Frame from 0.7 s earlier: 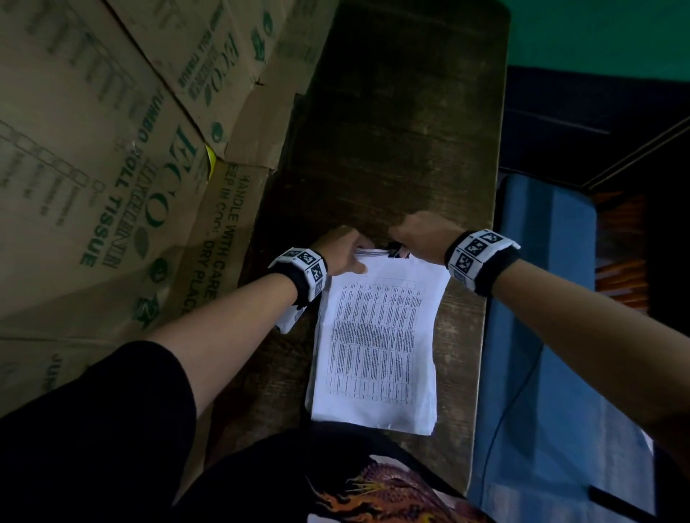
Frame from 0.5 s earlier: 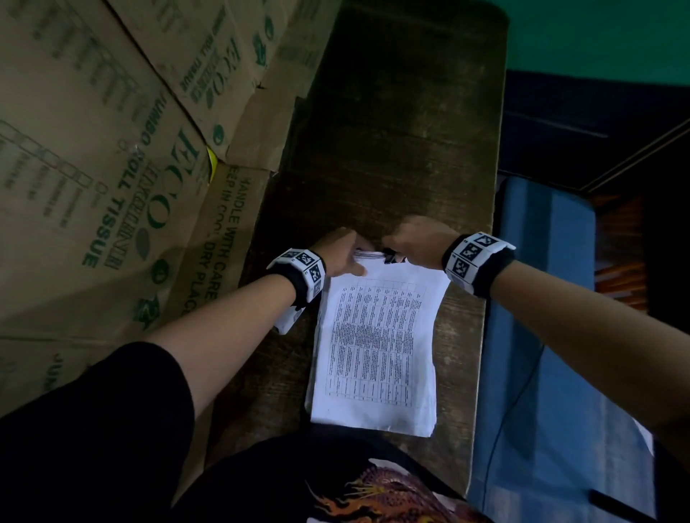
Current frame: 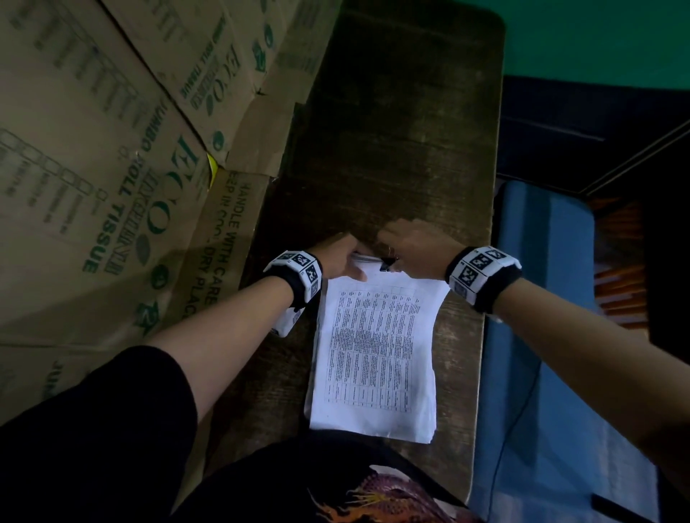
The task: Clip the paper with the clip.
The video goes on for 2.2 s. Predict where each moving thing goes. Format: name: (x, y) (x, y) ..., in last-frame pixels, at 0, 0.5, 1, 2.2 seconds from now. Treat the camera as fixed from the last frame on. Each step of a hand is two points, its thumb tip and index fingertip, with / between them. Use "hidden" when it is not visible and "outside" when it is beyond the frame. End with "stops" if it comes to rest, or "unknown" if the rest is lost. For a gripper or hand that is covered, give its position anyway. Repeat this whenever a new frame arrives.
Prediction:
stack of printed white paper: (374, 347) (377, 343) (377, 341) (427, 225)
black binder clip: (387, 263) (399, 261) (403, 262) (434, 160)
left hand: (367, 279)/(373, 263) (366, 268)/(363, 260) (372, 269)/(369, 255) (384, 239)/(367, 214)
right hand: (393, 267)/(386, 248) (399, 284)/(402, 290) (397, 284)/(399, 271) (458, 257)/(484, 236)

